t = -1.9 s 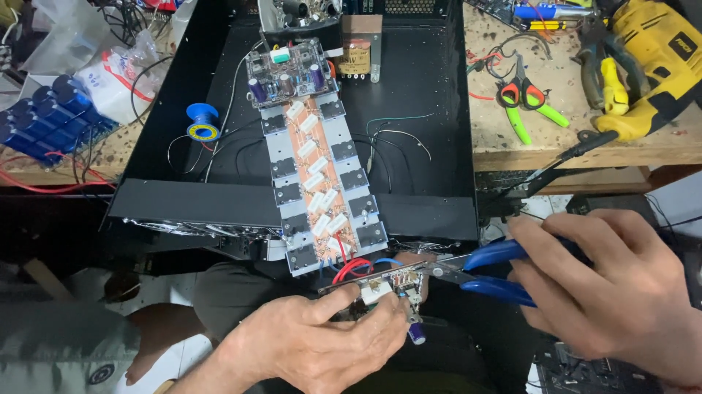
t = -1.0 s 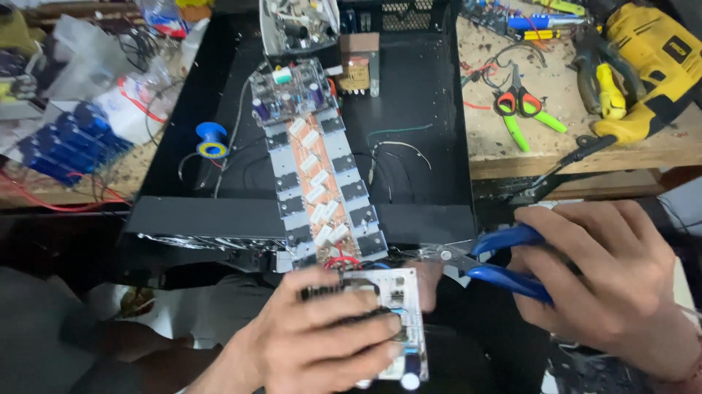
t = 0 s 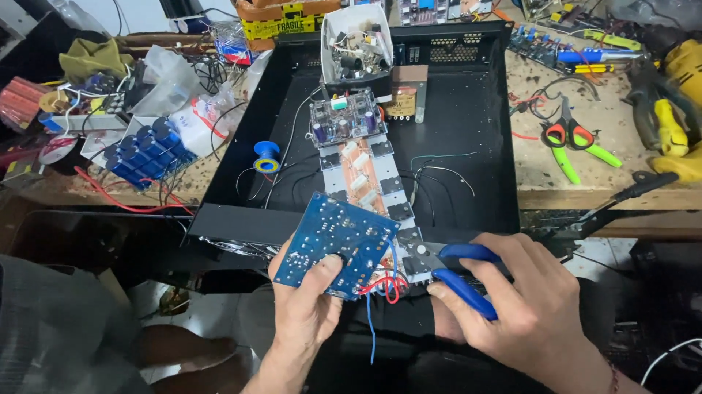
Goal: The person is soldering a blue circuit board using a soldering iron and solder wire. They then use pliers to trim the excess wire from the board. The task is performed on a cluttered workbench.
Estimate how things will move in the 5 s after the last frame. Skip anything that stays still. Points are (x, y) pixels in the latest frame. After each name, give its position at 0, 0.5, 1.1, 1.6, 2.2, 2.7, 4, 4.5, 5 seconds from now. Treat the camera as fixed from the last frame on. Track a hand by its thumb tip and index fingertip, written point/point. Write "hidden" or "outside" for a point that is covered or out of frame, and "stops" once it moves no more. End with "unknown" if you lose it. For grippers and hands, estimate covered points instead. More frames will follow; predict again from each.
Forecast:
blue circuit board: (337, 247) (335, 272) (359, 307) (350, 304) (348, 292) (349, 288) (341, 243) (350, 242) (352, 239)
blue-handled cutting pliers: (455, 268) (439, 275) (447, 297) (436, 286) (437, 279) (457, 279) (466, 265) (478, 259) (480, 254)
left hand: (334, 257)/(333, 231) (338, 289)/(325, 250) (369, 316)/(346, 298) (365, 307)/(340, 288) (362, 296)/(341, 277) (359, 297)/(337, 278) (337, 256)/(327, 244) (355, 259)/(322, 225) (359, 256)/(326, 218)
right hand: (433, 280)/(468, 268) (418, 293)/(453, 276) (418, 318)/(463, 315) (420, 293)/(481, 324) (425, 291)/(489, 320) (448, 287)/(475, 317) (451, 264)/(482, 253) (483, 266)/(507, 263) (495, 272)/(502, 254)

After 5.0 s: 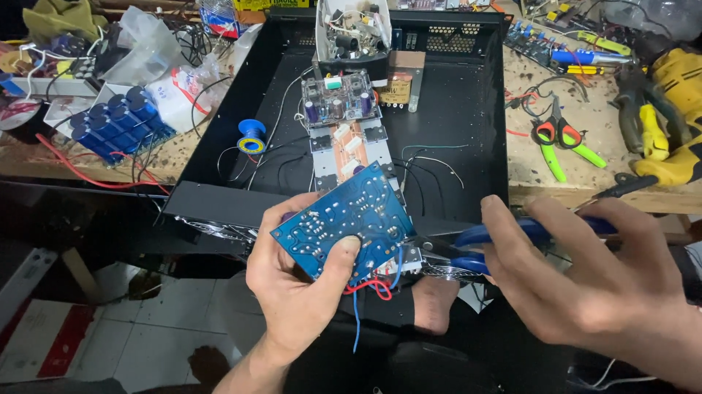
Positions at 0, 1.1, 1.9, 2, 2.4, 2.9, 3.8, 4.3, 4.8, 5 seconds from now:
blue circuit board: (344, 227) (380, 227) (378, 225) (380, 226) (377, 235) (361, 244) (345, 245) (345, 251) (334, 246) (330, 245)
blue-handled cutting pliers: (474, 248) (477, 261) (470, 262) (471, 263) (468, 265) (461, 272) (472, 276) (613, 125) (589, 114) (589, 114)
green-handled cutters: (567, 155) (567, 155) (567, 155) (567, 155) (567, 155) (567, 155) (567, 155) (567, 155) (572, 154) (554, 146)
left hand: (352, 245)/(317, 203) (388, 246)/(357, 191) (386, 248)/(349, 195) (388, 249)/(348, 196) (386, 256)/(335, 206) (371, 261)/(311, 213) (356, 263)/(303, 223) (356, 251)/(323, 228) unknown
right hand: (489, 267)/(497, 249) (496, 275)/(535, 236) (520, 248)/(546, 279) (517, 253)/(544, 288) (486, 266)/(526, 298) (456, 287)/(515, 297) (469, 299)/(468, 271) (602, 128)/(623, 156) (564, 151)/(595, 175) (540, 160)/(569, 152)

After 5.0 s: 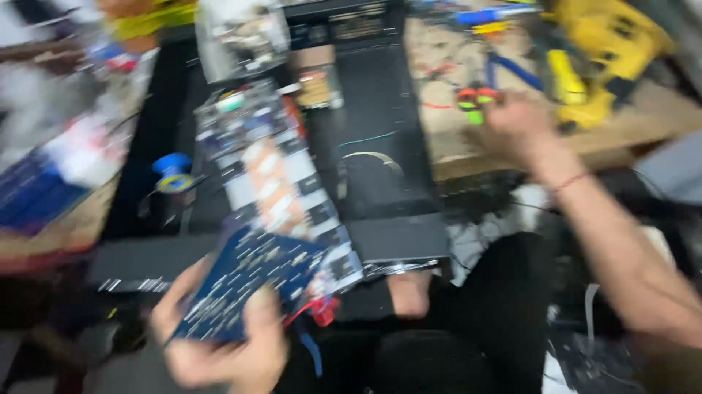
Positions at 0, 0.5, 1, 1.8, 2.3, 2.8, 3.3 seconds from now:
blue circuit board: (250, 285) (248, 284) (256, 343) (236, 349) (295, 265) (344, 256) (378, 242)
green-handled cutters: (476, 112) (482, 130) (380, 329) (343, 377) (385, 364) (404, 364) (430, 343)
left hand: (262, 288)/(203, 270) (254, 309)/(197, 277) (260, 352)/(198, 338) (244, 359)/(187, 348) (294, 263)/(247, 188) (347, 256)/(307, 178) (385, 252)/(356, 170)
right hand: (467, 129)/(492, 114) (465, 113)/(480, 137) (388, 323)/(395, 286) (356, 350)/(368, 356) (422, 338)/(386, 335) (420, 334)/(380, 345) (435, 315)/(405, 354)

